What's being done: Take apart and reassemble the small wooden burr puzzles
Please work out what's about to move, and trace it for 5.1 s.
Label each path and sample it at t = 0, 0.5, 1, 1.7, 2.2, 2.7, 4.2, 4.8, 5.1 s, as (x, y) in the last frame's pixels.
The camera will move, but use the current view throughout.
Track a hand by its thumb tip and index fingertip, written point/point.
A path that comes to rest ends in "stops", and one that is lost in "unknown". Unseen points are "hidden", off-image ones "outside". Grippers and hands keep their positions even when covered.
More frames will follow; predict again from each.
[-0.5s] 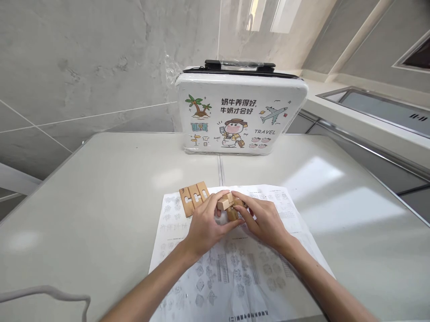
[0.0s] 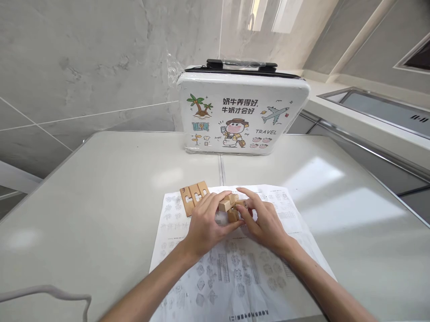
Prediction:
small assembled wooden cross burr puzzle: (231, 206) (232, 206) (232, 207) (232, 205) (233, 206) (249, 180) (277, 181) stops
left hand: (245, 216)/(233, 194) (242, 217)/(233, 195) (243, 216)/(234, 194) (248, 224)/(234, 193) (244, 221)/(237, 191) (235, 205)/(226, 186) (241, 211)/(239, 208) (230, 203)/(229, 202) (209, 210)/(199, 183)
right hand: (241, 205)/(236, 191) (240, 205)/(237, 192) (240, 208)/(237, 193) (242, 197)/(235, 206) (242, 196)/(245, 216) (249, 186)/(247, 194) (272, 178)/(276, 182) (254, 183)/(254, 188) (246, 189)/(246, 192)

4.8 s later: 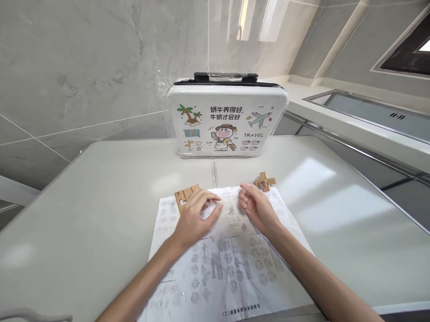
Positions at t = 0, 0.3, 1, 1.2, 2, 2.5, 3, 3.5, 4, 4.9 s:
flat wooden piece with C-shaped notch: (180, 201) (186, 206) (189, 211) (199, 219) (197, 219) (184, 193) (193, 201) (203, 207) (207, 209) (208, 215)
flat wooden piece with C-shaped notch: (189, 193) (192, 201) (195, 204) (206, 214) (208, 219) stops
flat wooden piece with closed slot: (197, 190) (200, 197) (203, 200) (215, 211) (218, 219) (221, 207) (220, 208) (220, 211) (222, 211) (217, 218)
left hand: (221, 205)/(221, 203) (203, 212)/(193, 187) (207, 214)/(200, 189) (217, 228)/(213, 197) (204, 239)/(203, 205) (196, 201)/(185, 185) (195, 197)/(200, 201) (201, 201)/(203, 204) (203, 205)/(208, 214) (208, 209)/(212, 219)
right hand: (243, 185)/(244, 190) (236, 190)/(237, 194) (230, 194)/(232, 199) (229, 195)/(230, 200) (220, 240)/(215, 203) (221, 224)/(224, 192) (220, 227)/(221, 194) (220, 237)/(223, 193) (218, 235)/(222, 189) (220, 235)/(215, 195)

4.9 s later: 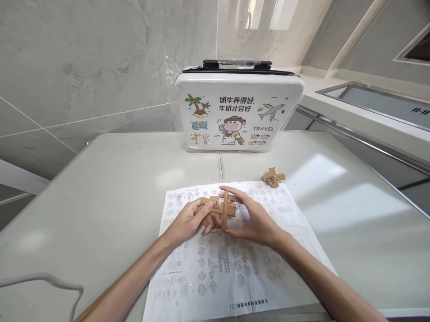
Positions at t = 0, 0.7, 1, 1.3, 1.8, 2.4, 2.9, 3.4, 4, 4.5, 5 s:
flat wooden piece with C-shaped notch: (216, 207) (219, 209) (219, 209) (219, 209) (204, 196) (203, 194) (209, 198) (215, 210) (218, 217) stops
flat wooden piece with C-shaped notch: (216, 222) (216, 222) (216, 222) (216, 222) (216, 222) (236, 185) (248, 181) (244, 186) (242, 218) (238, 225) (232, 230)
flat wooden piece with closed slot: (225, 210) (225, 211) (225, 211) (225, 211) (210, 196) (209, 193) (215, 199) (222, 212) (226, 225) (223, 230) (222, 231)
left hand: (215, 202)/(218, 212) (217, 205)/(218, 215) (218, 206)/(218, 216) (218, 206)/(218, 216) (203, 191)/(204, 201) (200, 189)/(203, 198) (208, 194)/(210, 201) (215, 203)/(215, 214) (222, 213)/(220, 225) (223, 216)/(222, 226) (222, 216)/(222, 226)
right hand: (226, 228)/(222, 187) (225, 227)/(223, 191) (224, 228)/(223, 192) (224, 226)/(222, 191) (220, 233)/(217, 192) (238, 195)/(239, 175) (249, 185)/(244, 169) (250, 184)/(250, 193) (246, 194)/(241, 205) (239, 202)/(236, 208) (231, 208)/(228, 214)

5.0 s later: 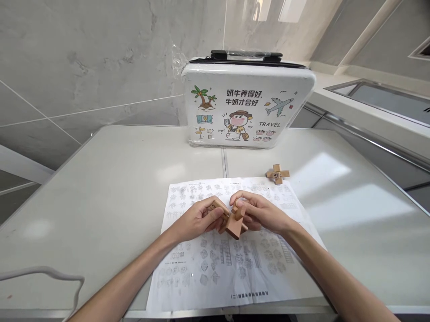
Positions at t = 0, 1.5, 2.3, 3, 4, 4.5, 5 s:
flat wooden piece with C-shaped notch: (221, 209) (214, 197) (216, 201) (218, 201) (224, 197) (254, 173) (259, 173)
flat wooden piece with C-shaped notch: (236, 222) (239, 188) (229, 197) (227, 194) (230, 192) (252, 170) (258, 170)
flat wooden piece with closed slot: (225, 224) (226, 193) (231, 195) (234, 197) (238, 195) (261, 171) (266, 172)
left hand: (226, 209)/(225, 219) (215, 199)/(218, 201) (215, 206)/(216, 204) (217, 210)/(220, 202) (221, 203)/(209, 204) (221, 197)/(210, 204) (223, 198)/(212, 205)
right hand: (235, 202)/(231, 207) (243, 193)/(246, 203) (231, 204)/(232, 211) (228, 206)/(232, 213) (232, 206)/(237, 221) (254, 177)/(254, 184) (260, 173)/(259, 172)

